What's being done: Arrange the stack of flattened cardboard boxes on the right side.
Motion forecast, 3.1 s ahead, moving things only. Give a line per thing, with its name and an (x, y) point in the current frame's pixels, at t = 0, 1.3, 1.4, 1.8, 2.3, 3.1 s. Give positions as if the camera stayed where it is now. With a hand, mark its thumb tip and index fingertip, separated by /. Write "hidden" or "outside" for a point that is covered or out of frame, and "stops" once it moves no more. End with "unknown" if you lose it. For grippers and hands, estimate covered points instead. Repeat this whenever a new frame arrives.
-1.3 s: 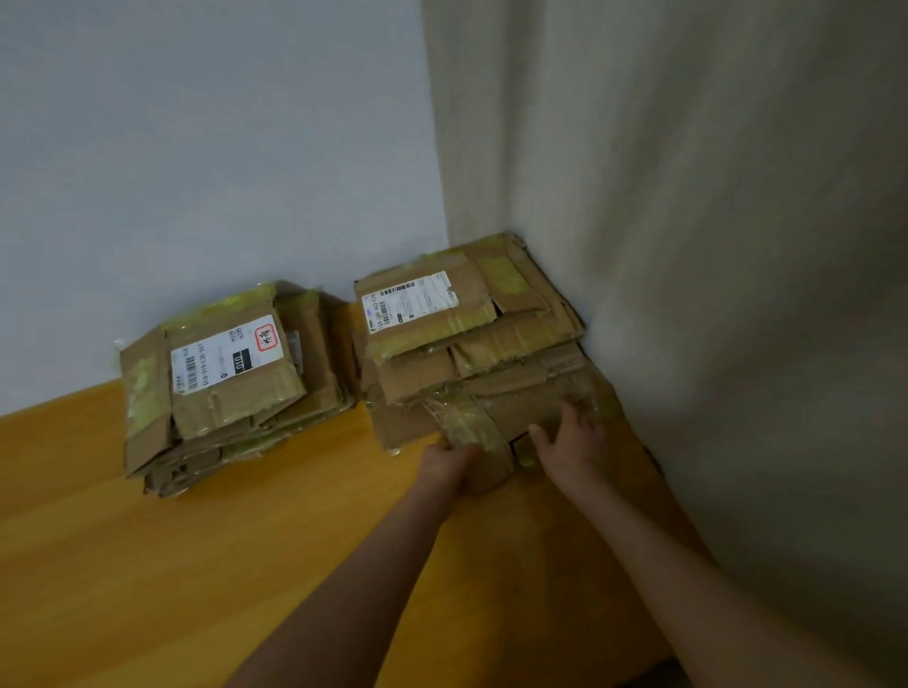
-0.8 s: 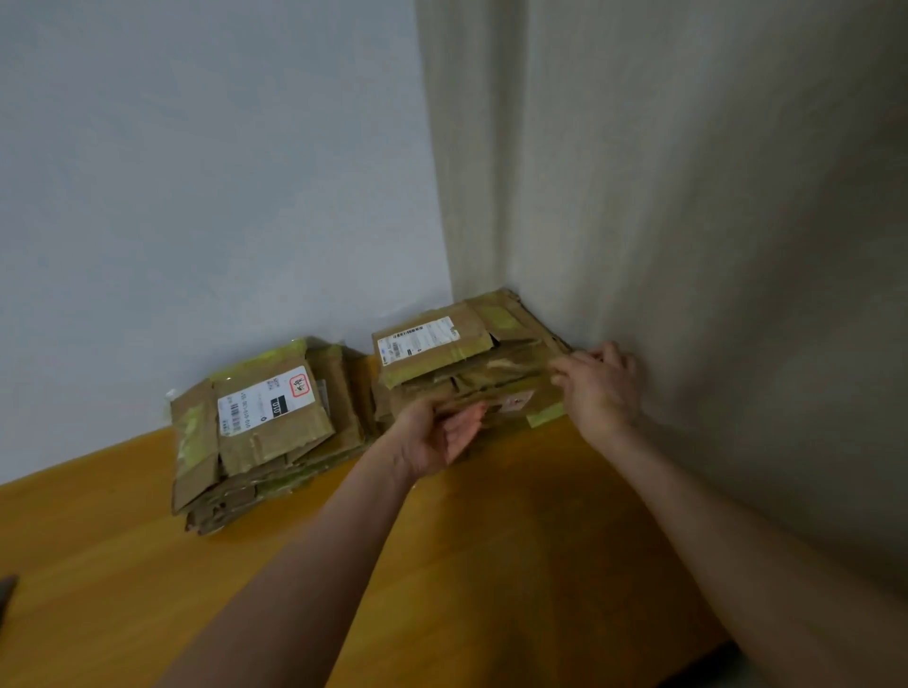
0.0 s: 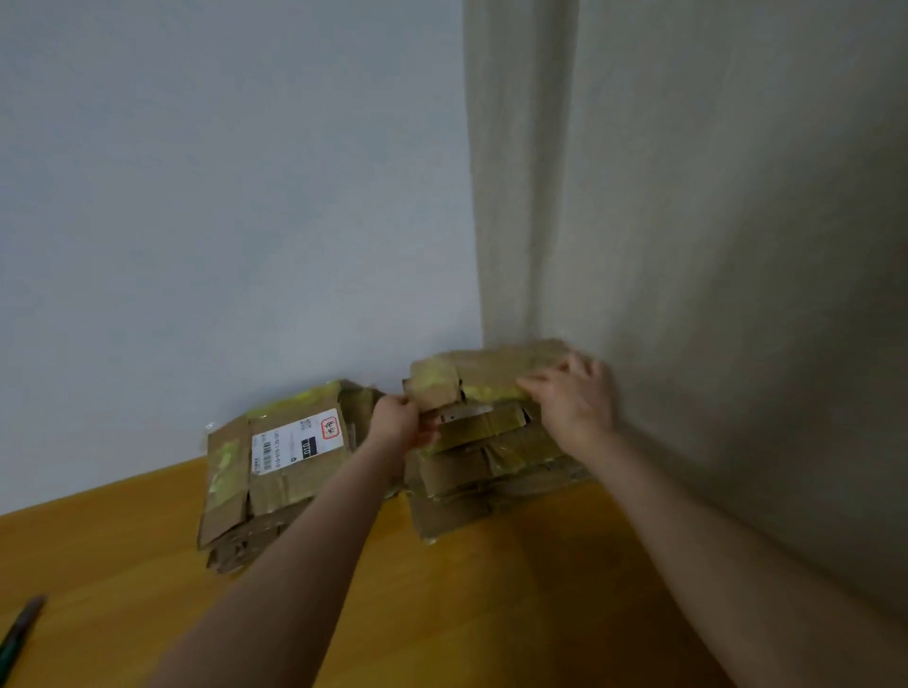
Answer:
flattened brown cardboard box with yellow tape: (487, 373) (491, 408) (492, 410) (492, 408) stops
stack of flattened boxes with red-marked white label: (287, 465) (287, 465) (287, 465) (287, 465) (308, 458) (338, 467)
left hand: (415, 407)/(421, 414) (495, 502)/(479, 415) (491, 504)/(484, 424) (484, 500)/(470, 417) (284, 462)/(254, 425) (274, 451)/(245, 463)
right hand: (545, 388)/(512, 369) (511, 486)/(496, 398) (514, 493)/(497, 403) (511, 485)/(506, 398) (318, 509)/(311, 418) (322, 521)/(329, 431)

